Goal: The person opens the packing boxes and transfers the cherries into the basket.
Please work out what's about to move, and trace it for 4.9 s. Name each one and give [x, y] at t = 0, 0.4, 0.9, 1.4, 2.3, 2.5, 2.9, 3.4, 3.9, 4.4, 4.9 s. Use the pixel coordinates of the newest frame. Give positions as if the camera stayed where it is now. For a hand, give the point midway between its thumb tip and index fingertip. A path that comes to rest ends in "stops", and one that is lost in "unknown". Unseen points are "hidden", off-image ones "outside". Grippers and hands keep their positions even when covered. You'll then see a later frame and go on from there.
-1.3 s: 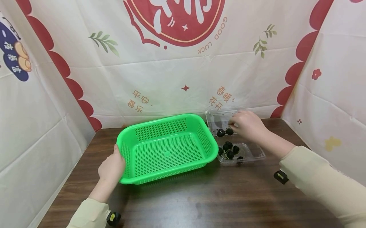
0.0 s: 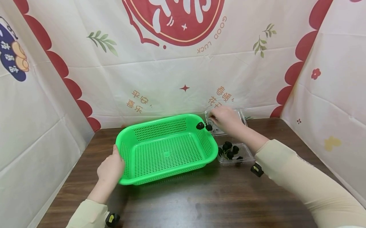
pair of dark cherries: [204, 126] [198, 128] [194, 130] [192, 133] [188, 134] [188, 136] [191, 139] stops
right hand: [216, 118] [208, 120] [205, 123] [202, 126] [200, 130] [199, 131] [200, 132] [200, 134] [200, 135] [203, 131] [210, 128]

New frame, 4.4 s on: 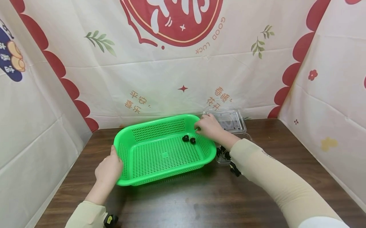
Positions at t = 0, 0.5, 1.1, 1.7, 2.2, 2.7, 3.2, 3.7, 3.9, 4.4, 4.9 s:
pair of dark cherries: [233, 157] [233, 157] [233, 157] [233, 157] [233, 157] [233, 157] [235, 156] [236, 151] [236, 146] [228, 135] [217, 132]
right hand: [201, 131] [208, 128] [221, 132] [238, 144] [247, 148] [247, 149] [249, 149] [247, 145] [247, 141] [242, 131] [231, 127]

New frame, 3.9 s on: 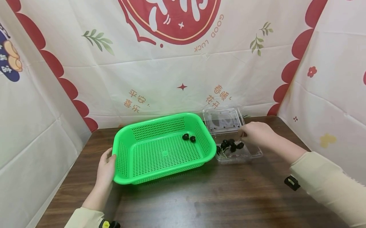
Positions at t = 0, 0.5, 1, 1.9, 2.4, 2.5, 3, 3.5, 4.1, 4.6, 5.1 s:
pair of dark cherries: [236, 144] [228, 133] [216, 130] [199, 134] [195, 140] [195, 140] [193, 143] [194, 145] stops
right hand: [247, 139] [241, 129] [231, 125] [212, 129] [206, 135] [205, 136] [202, 139] [201, 140] [201, 142] [201, 142] [202, 139]

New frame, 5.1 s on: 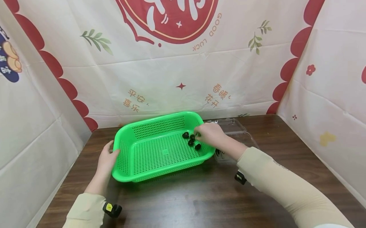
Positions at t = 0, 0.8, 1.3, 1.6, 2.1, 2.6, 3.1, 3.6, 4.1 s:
right hand: [201, 137] [229, 136] [233, 149] [234, 154] [235, 155] [235, 155] [234, 153] [236, 150] [231, 143]

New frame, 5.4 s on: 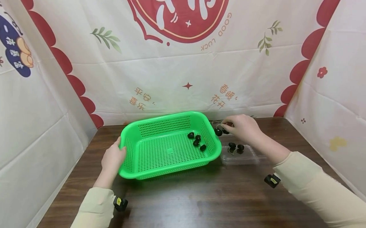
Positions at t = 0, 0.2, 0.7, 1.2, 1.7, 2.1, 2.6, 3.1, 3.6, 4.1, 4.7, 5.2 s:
pair of dark cherries: [222, 132] [217, 132] [206, 137] [200, 134] [193, 138] [192, 145] [191, 149] [192, 152] stops
right hand: [228, 126] [223, 127] [212, 133] [208, 138] [204, 140] [201, 143] [199, 146] [201, 147] [202, 147] [213, 139] [231, 138] [238, 148]

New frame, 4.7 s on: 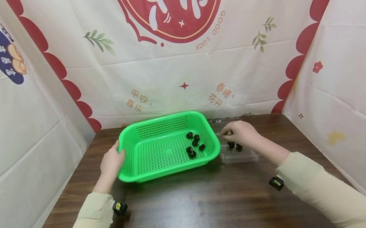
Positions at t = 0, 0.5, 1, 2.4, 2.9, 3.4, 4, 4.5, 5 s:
pair of dark cherries: [235, 146] [235, 146] [232, 148] [232, 143] [234, 139] [218, 129] [203, 130] [196, 133] [191, 136]
right hand: [229, 136] [236, 146] [240, 152] [237, 145] [236, 136] [221, 125] [211, 127] [203, 130] [197, 130]

